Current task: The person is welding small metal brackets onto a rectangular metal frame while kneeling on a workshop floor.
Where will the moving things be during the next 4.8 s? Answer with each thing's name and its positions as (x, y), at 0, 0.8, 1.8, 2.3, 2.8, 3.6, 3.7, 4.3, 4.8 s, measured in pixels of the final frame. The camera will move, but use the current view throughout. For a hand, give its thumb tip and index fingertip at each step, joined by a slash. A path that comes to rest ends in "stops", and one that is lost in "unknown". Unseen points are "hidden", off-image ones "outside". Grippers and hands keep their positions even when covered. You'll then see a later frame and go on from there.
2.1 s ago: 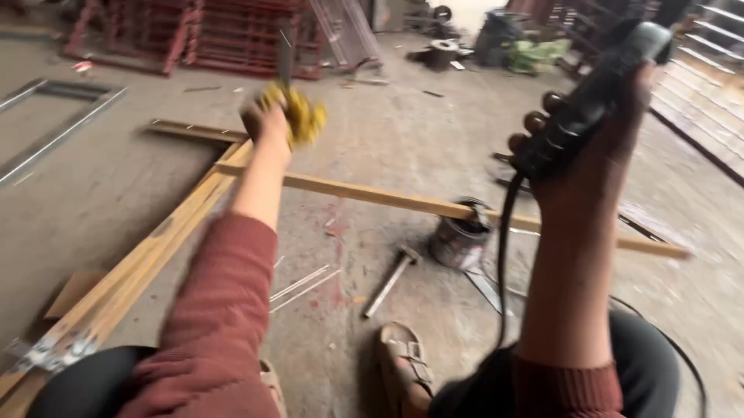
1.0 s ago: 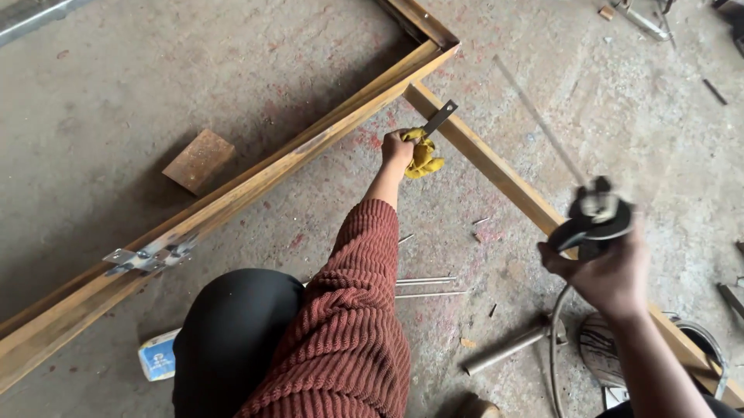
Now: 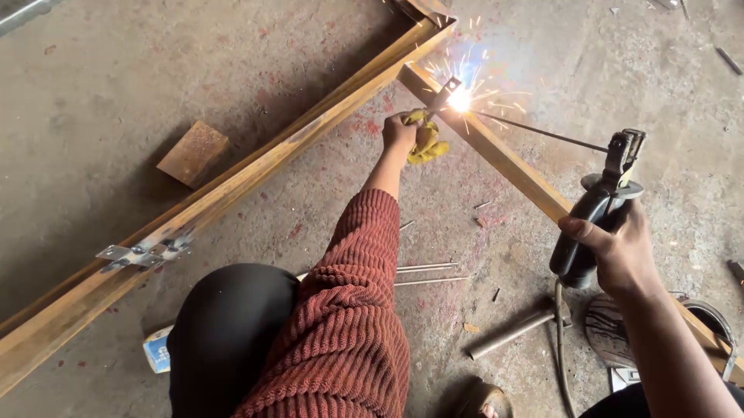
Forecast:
black welding electrode holder with rod: (600, 211) (531, 245) (525, 244) (521, 242) (518, 246) (511, 246) (511, 246) (511, 244) (541, 237)
left hand: (421, 119)/(418, 114) (419, 120)/(414, 118) (419, 124)/(416, 122) (420, 125)/(418, 122) (419, 125)/(417, 123) (415, 129)/(409, 124) (411, 131)/(407, 124) (412, 129)/(410, 122) (418, 123)/(414, 120)
right hand: (566, 226)/(592, 188) (506, 277)/(542, 229) (502, 273)/(536, 224) (499, 271)/(531, 225) (498, 272)/(525, 228) (495, 265)/(513, 227) (494, 262)/(514, 226) (492, 267)/(514, 224) (506, 260)/(552, 216)

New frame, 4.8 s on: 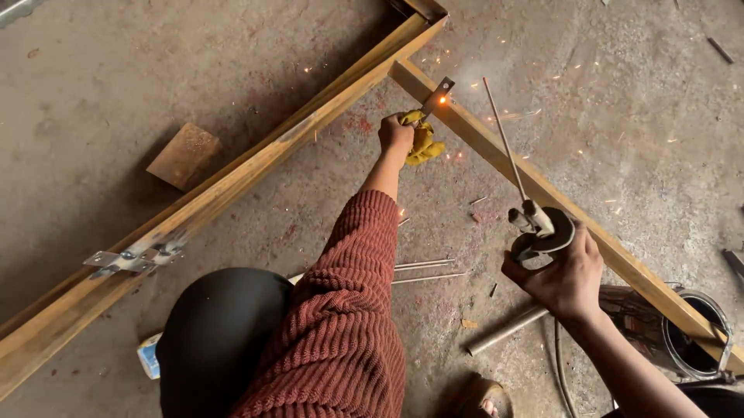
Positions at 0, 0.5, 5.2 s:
black welding electrode holder with rod: (542, 232) (595, 234) hidden
crumpled yellow work glove: (422, 140) (411, 144) outside
left hand: (417, 119)/(412, 116) (401, 122)/(401, 122) outside
right hand: (507, 257)/(552, 211) (546, 248)/(602, 211) outside

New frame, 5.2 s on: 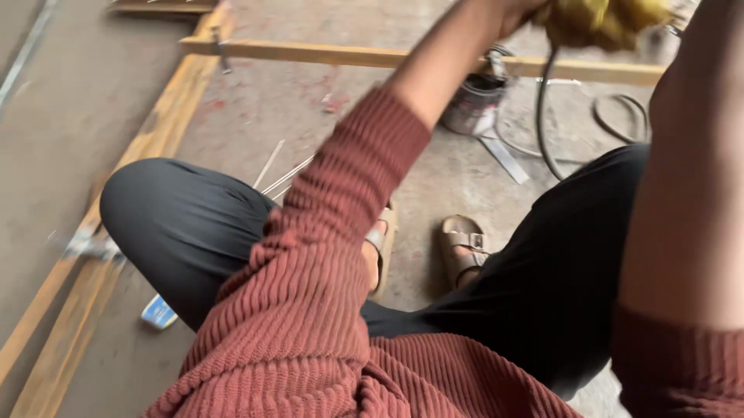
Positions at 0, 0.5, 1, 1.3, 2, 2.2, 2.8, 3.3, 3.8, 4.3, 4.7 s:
black welding electrode holder with rod: hidden hidden hidden (474, 77) (452, 108) (446, 108) (512, 117) (524, 104) (508, 90) (570, 144) (541, 153)
crumpled yellow work glove: (604, 21) (503, 56) (436, 80) (457, 158) (406, 173) (410, 175) (469, 191) (481, 185) (463, 176) (421, 138) (425, 140)
flat metal bracket with holes: hidden hidden hidden (492, 90) (421, 122) (438, 125) (487, 136) (453, 120) (432, 111) (417, 104) (419, 107)
right hand: (726, 31)/(705, 26) (424, 278)/(420, 304) (476, 135)/(476, 112) (472, 76)/(444, 95) (432, 129)/(445, 89) (422, 120)/(448, 88) (472, 146)/(514, 98) (480, 136)/(517, 102) (475, 115)/(506, 80) (540, 150)/(570, 129) (516, 158)/(541, 149)

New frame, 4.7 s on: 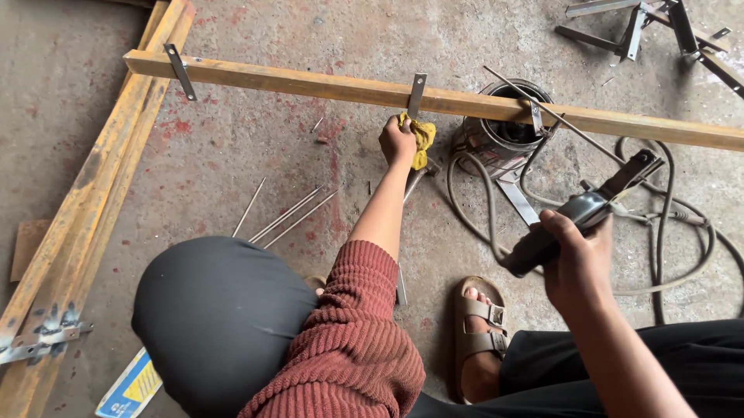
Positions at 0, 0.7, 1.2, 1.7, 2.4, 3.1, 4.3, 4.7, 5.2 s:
black welding electrode holder with rod: (578, 215) (529, 218) (522, 224) (520, 227) (517, 230) (514, 235) (512, 234) (534, 232) (535, 235)
flat metal bracket with holes: (416, 98) (417, 98) (419, 102) (423, 104) (424, 106) (424, 111) hidden (426, 114) (427, 114)
left hand: (408, 118)/(404, 120) (407, 120)/(403, 122) (411, 122)/(407, 123) (412, 125)/(407, 124) (413, 126)/(407, 126) (411, 130)/(407, 132) stops
right hand: (547, 219)/(576, 205) (498, 224)/(527, 208) (495, 230)/(526, 210) (491, 235)/(526, 208) (485, 237)/(515, 221) (484, 243)/(513, 226) (481, 243)/(510, 224) (504, 236)/(536, 219) (506, 239)/(535, 226)

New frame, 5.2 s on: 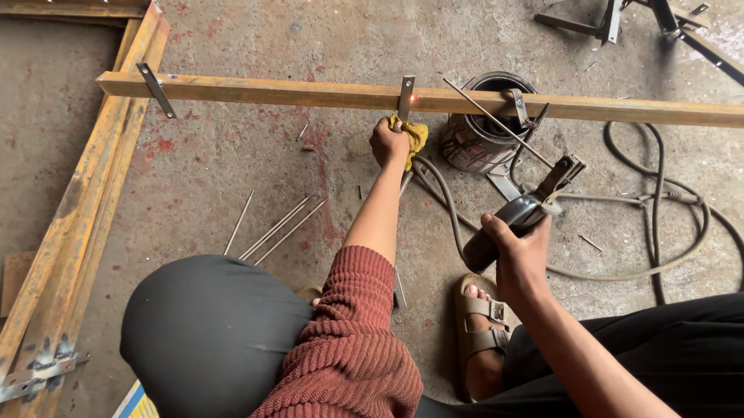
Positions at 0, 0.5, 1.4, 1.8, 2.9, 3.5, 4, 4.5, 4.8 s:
black welding electrode holder with rod: (520, 214) (529, 208) (472, 170) (469, 181) (428, 221) (411, 224) (404, 223) (407, 215) (410, 213)
crumpled yellow work glove: (414, 138) (364, 138) hidden hidden (413, 255) (395, 272) (410, 279) hidden hidden
left hand: (399, 120)/(395, 122) (338, 106)/(338, 115) (310, 173)/(301, 167) (327, 196)/(316, 189) (397, 223)/(398, 218) (408, 263)/(417, 232) (426, 244)/(420, 229) (426, 239)/(417, 228) (430, 239)/(422, 225)
right hand: (491, 220)/(520, 205) (497, 205)/(531, 194) (427, 194)/(484, 155) (429, 207)/(475, 171) (414, 271)/(436, 206) (402, 263)/(421, 208) (414, 251)/(415, 209) (410, 244)/(420, 202) (413, 241)/(421, 201)

